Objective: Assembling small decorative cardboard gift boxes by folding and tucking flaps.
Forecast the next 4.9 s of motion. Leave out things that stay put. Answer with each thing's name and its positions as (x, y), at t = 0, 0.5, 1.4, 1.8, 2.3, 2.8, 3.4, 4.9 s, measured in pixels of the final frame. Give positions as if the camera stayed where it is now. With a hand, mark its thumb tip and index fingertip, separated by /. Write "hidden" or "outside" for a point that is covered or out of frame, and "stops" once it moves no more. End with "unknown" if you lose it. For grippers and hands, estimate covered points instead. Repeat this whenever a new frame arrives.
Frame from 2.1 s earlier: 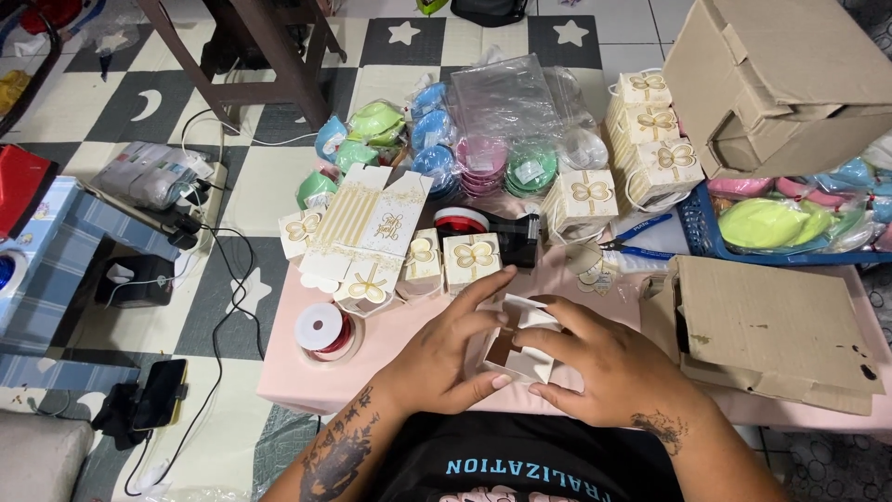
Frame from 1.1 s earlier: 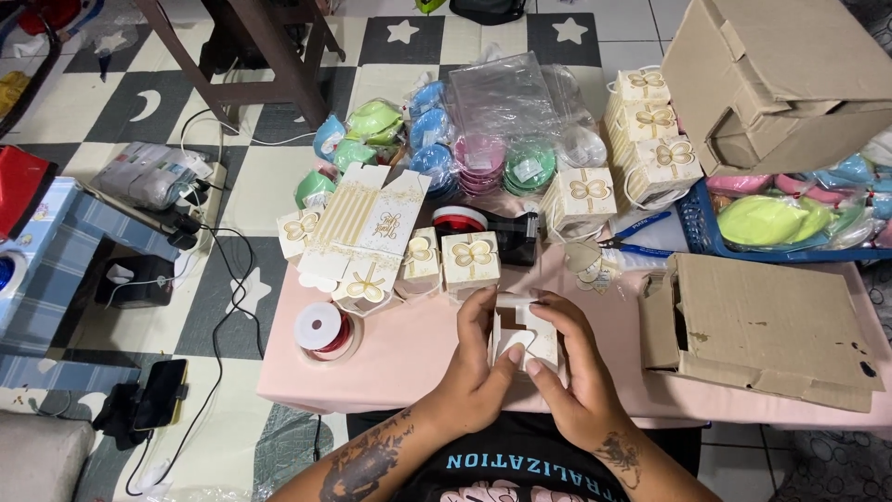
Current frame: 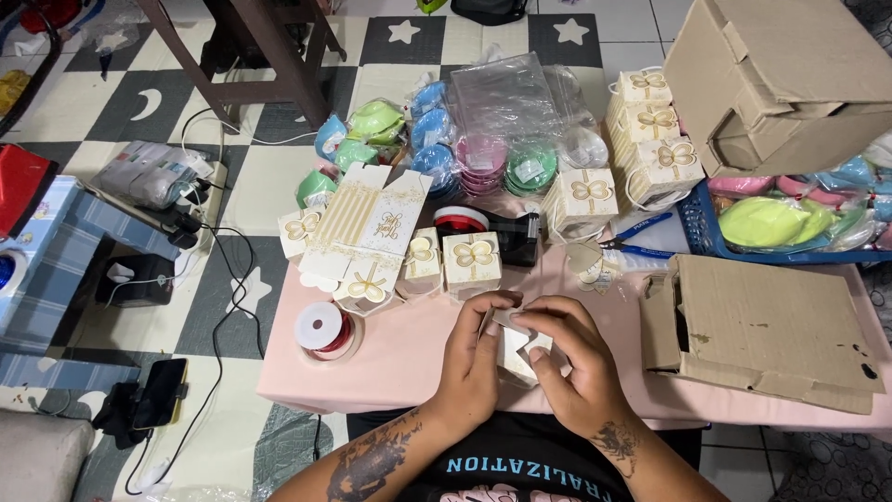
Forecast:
cream and gold gift box: (519, 347) (527, 345) (524, 341) (529, 344) (532, 344) (532, 340) (513, 321) (543, 339)
left hand: (492, 321)/(510, 305) (507, 328)/(514, 299) (475, 317)/(522, 295) (493, 314)/(525, 297) (520, 330)/(516, 284) (531, 373)/(525, 316) (517, 366)/(488, 322) (527, 376)/(520, 365)
right hand: (536, 345)/(515, 318) (531, 319)/(529, 305) (537, 318)/(522, 308) (525, 333)/(521, 311) (535, 329)/(526, 313) (586, 297)/(542, 293) (547, 359)/(546, 307) (581, 397)/(563, 351)

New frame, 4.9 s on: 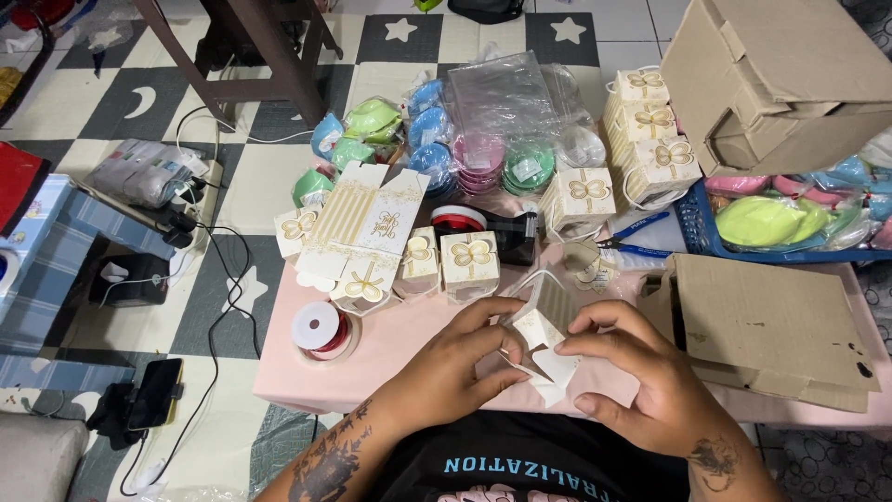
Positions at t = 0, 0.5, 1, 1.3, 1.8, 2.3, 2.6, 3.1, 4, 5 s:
left hand: (525, 375)/(518, 364) (530, 372)/(520, 362) (541, 358)/(520, 324) (542, 334)/(523, 267) (539, 335)/(534, 277) (537, 332)/(537, 281) (536, 328)/(539, 286) (535, 330)/(539, 288) (532, 319)/(533, 280) (531, 326)/(531, 291)
right hand: (578, 397)/(561, 350) (579, 358)/(571, 339) (592, 346)/(578, 336) (584, 346)/(570, 341) (578, 350)/(559, 344) (580, 349)/(553, 340) (580, 349)/(554, 341) (584, 354)/(555, 343) (562, 353)/(553, 342) (560, 352)/(564, 346)

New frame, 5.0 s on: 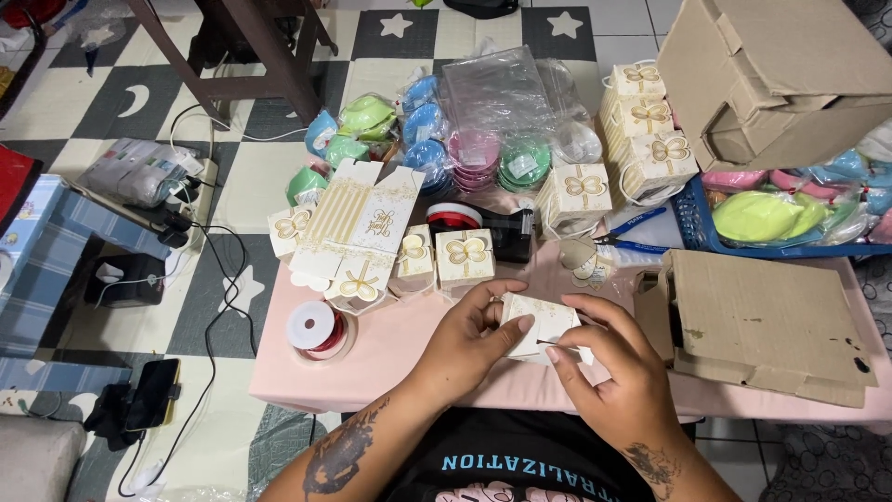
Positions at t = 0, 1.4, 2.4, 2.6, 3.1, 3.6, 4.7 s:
left hand: (527, 323)/(527, 288) (533, 336)/(529, 290) (529, 331)/(531, 288) (527, 329)/(527, 286) (510, 316)/(511, 271) (529, 336)/(495, 266) (515, 326)/(519, 270)
right hand: (556, 350)/(560, 344) (562, 339)/(573, 353) (554, 332)/(564, 330) (565, 336)/(566, 331) (552, 337)/(568, 279) (548, 342)/(568, 281) (546, 350)/(534, 326)

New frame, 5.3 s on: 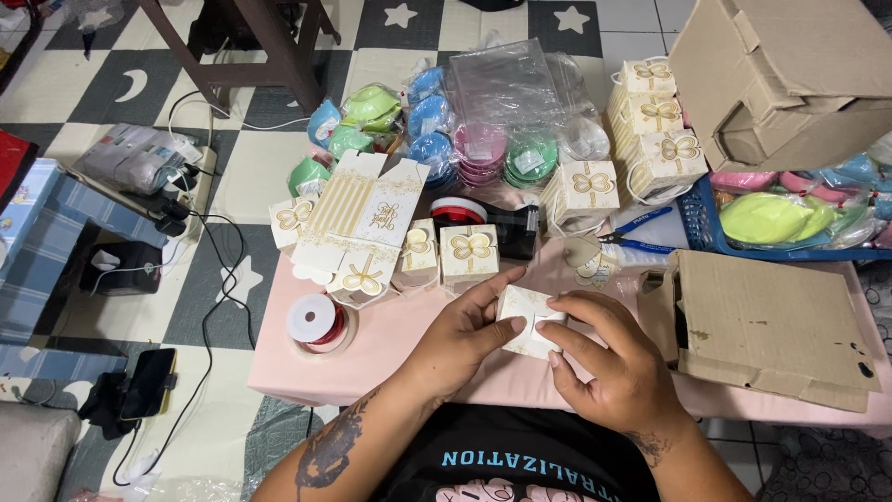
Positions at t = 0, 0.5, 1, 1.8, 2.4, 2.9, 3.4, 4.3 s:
cream and gold gift box: (531, 321) (531, 318) (532, 318) (532, 319) (532, 320) (528, 320) (531, 334) (483, 330)
left hand: (520, 324)/(523, 269) (521, 323)/(523, 268) (521, 323)/(524, 268) (524, 326)/(529, 271) (523, 328)/(530, 274) (522, 324)/(523, 264) (527, 324)/(526, 269) (485, 368)/(467, 278)
right hand: (558, 348)/(543, 323) (559, 342)/(541, 320) (555, 339)/(548, 325) (551, 335)/(550, 323) (549, 338)/(549, 331) (536, 349)/(535, 322) (545, 330)/(535, 298) (528, 243)/(540, 209)

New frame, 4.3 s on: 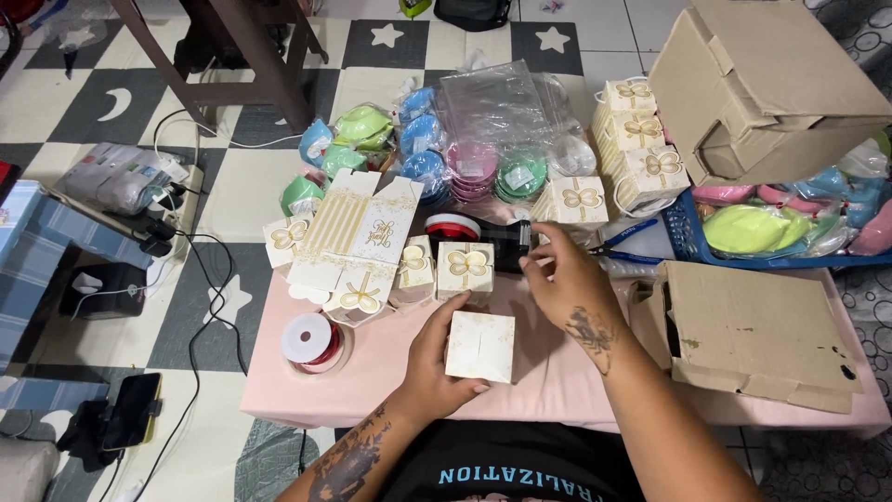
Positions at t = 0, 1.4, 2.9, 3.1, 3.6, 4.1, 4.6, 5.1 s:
cream and gold gift box: (481, 347) (474, 341) (474, 342) (474, 343) (473, 343) (479, 345) (514, 361) (515, 343)
strip of clear tape: hidden hidden hidden hidden hidden (534, 287) (548, 320) (552, 320)
left hand: (485, 386)/(464, 296) (469, 378)/(463, 300) (468, 378)/(462, 301) (469, 377)/(462, 301) (469, 377)/(463, 302) (474, 381)/(465, 302) (504, 393)/(490, 316) (494, 358)/(481, 308)
right hand: (522, 260)/(532, 226) (499, 285)/(531, 255) (530, 267)/(532, 265) (537, 275)/(535, 277) (534, 281)/(535, 283) (536, 283)/(537, 284) (555, 325)/(546, 320) (560, 322)/(550, 316)

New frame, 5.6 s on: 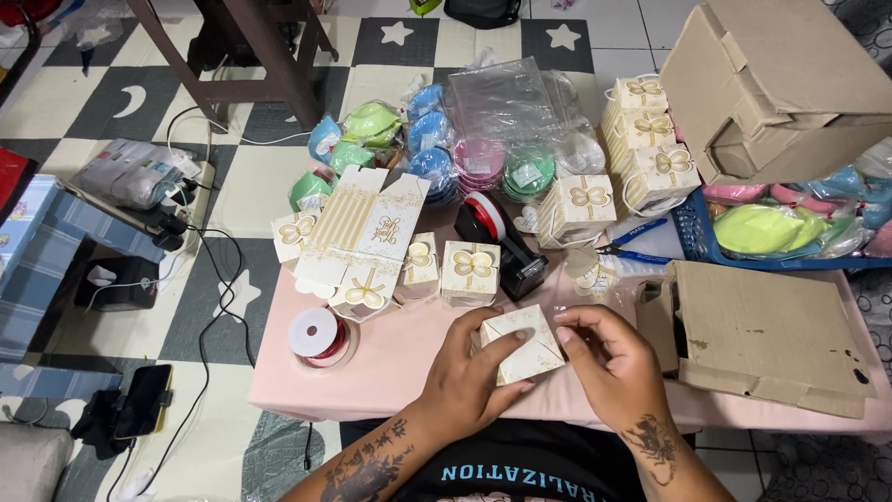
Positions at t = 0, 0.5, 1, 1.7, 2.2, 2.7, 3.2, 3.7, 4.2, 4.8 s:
strip of clear tape: (552, 322) (533, 335) (532, 332) (534, 330) (532, 332) (530, 335) (532, 340) (532, 340) hidden hidden
left hand: (528, 382)/(520, 332) (529, 393)/(525, 357) (535, 387)/(520, 356) (534, 391)/(520, 358) (535, 390)/(523, 358) (534, 388)/(525, 344) (533, 388)/(521, 348) (532, 388)/(518, 346) (519, 374)/(529, 334) (463, 312)/(471, 282)
right hand: (564, 334)/(558, 320) (552, 342)/(535, 337) (549, 340)/(534, 327) (545, 342)/(536, 312) (549, 343)/(538, 315) (548, 345)/(537, 317) (547, 346)/(547, 314) (547, 345)/(566, 303) (566, 348)/(576, 319) (545, 390)/(559, 288)

